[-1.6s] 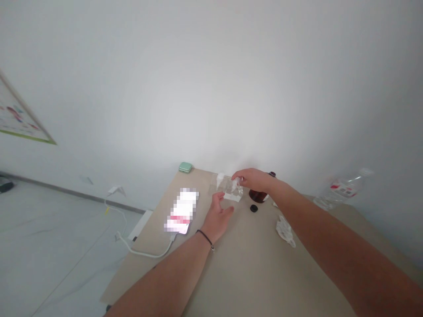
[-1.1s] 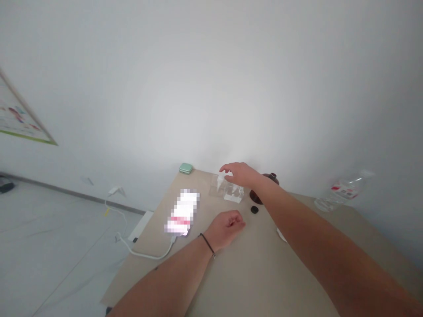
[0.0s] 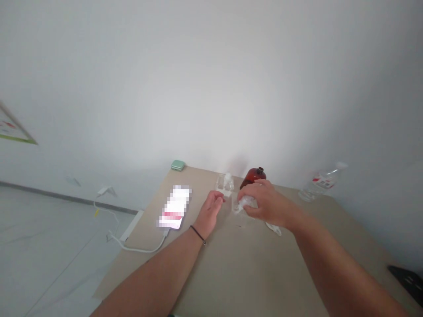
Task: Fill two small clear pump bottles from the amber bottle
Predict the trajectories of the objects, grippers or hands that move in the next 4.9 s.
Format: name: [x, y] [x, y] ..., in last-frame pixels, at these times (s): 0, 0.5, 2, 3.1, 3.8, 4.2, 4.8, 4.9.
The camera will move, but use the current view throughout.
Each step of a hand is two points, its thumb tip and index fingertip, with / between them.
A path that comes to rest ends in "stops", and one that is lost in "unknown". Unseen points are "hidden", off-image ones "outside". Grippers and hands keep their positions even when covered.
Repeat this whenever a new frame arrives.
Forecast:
clear square pump bottle: [241, 204] [231, 214] [230, 214] [232, 216] stops
white pump head: [249, 202] [237, 209] stops
left hand: [222, 198]/[223, 198] [239, 231]/[229, 195] [237, 227]/[228, 196] [237, 228]/[232, 199] [237, 228]/[236, 199] [239, 228]/[239, 201] stops
right hand: [246, 205]/[238, 202] [239, 215]/[232, 204] [236, 211]/[234, 207] [240, 213]/[241, 200] [237, 212]/[238, 204] [239, 211]/[237, 208] stops

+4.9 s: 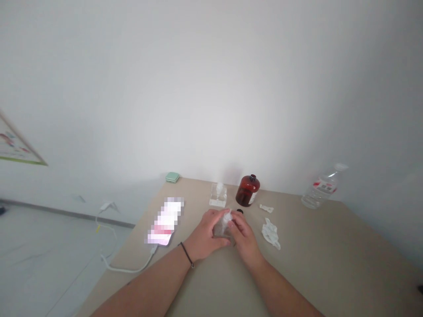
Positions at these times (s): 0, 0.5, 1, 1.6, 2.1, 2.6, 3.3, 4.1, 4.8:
white pump head: [227, 217] [228, 217] [227, 217] [227, 217] [227, 217] [229, 216] [239, 212] [267, 207] [260, 214]
right hand: [228, 220]/[224, 218] [228, 220]/[224, 216] [228, 221]/[224, 216] [230, 220]/[225, 216] [227, 223]/[226, 217] [231, 221]/[227, 212] [240, 216]/[240, 210] [267, 209]/[267, 204] [262, 215]/[259, 208]

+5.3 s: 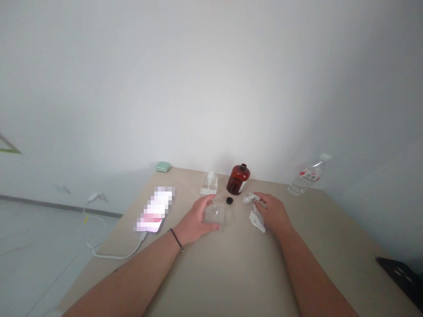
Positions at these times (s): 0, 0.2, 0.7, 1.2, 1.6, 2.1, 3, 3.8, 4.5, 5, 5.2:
amber bottle: [238, 180] [238, 180] [238, 180] [238, 180] [238, 180] [238, 180] [237, 179] [238, 179] [237, 175] [247, 220] [238, 237]
crumpled white tissue: [257, 219] [257, 219] [254, 216] [253, 214] [254, 205] [246, 156] [238, 162] [242, 166] [244, 158] [258, 203] [245, 225]
left hand: [219, 227]/[215, 196] [220, 227]/[214, 196] [219, 228]/[213, 194] [219, 232]/[212, 194] [219, 231]/[211, 194] [218, 228]/[211, 194] [219, 231]/[213, 195] [218, 231]/[212, 195] [215, 221]/[208, 191] [226, 240]/[215, 201] [241, 262]/[226, 209]
right hand: [256, 202]/[253, 195] [258, 205]/[254, 200] [254, 218]/[249, 210] [252, 214]/[246, 210] [254, 203]/[251, 195] [247, 159]/[242, 157] [245, 167]/[238, 167] [249, 167]/[239, 169] [248, 163]/[241, 163] [262, 204]/[251, 205] [251, 225]/[239, 226]

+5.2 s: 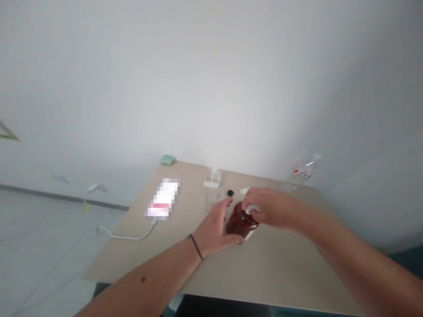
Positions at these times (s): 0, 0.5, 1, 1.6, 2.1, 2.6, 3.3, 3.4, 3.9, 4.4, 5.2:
amber bottle: [242, 222] [238, 223] [239, 223] [237, 226] [234, 225] [253, 207] [243, 202] [242, 201] [240, 199] stops
crumpled white tissue: [252, 209] [246, 213] [251, 211] [277, 223] [291, 222] [291, 222] [291, 222] [291, 222] hidden hidden hidden
left hand: [244, 242]/[231, 199] [244, 241]/[232, 215] [245, 242]/[232, 214] [215, 207]/[209, 185] [216, 211]/[213, 189] [218, 216]/[214, 192] stops
right hand: [254, 211]/[243, 213] [248, 214]/[238, 214] [250, 210]/[243, 208] [274, 226]/[266, 214] [229, 236]/[236, 208] [248, 217]/[253, 194] [244, 211]/[242, 191] [243, 211]/[241, 191] [244, 205]/[240, 186] [246, 204]/[241, 185] [248, 203]/[241, 185]

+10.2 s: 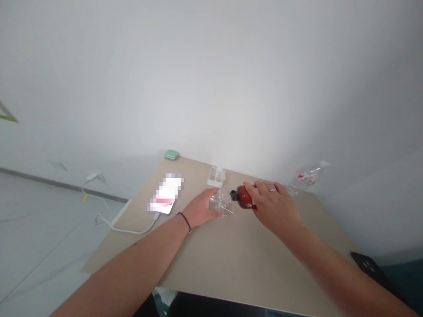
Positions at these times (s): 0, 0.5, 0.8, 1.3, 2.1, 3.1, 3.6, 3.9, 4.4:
right hand: [256, 198]/[246, 184] [255, 197]/[245, 184] [256, 197]/[246, 184] [255, 195]/[245, 185] [254, 192]/[243, 184] [250, 189]/[239, 183] [248, 189]/[239, 182] [245, 188]/[238, 182] [243, 187]/[238, 182]

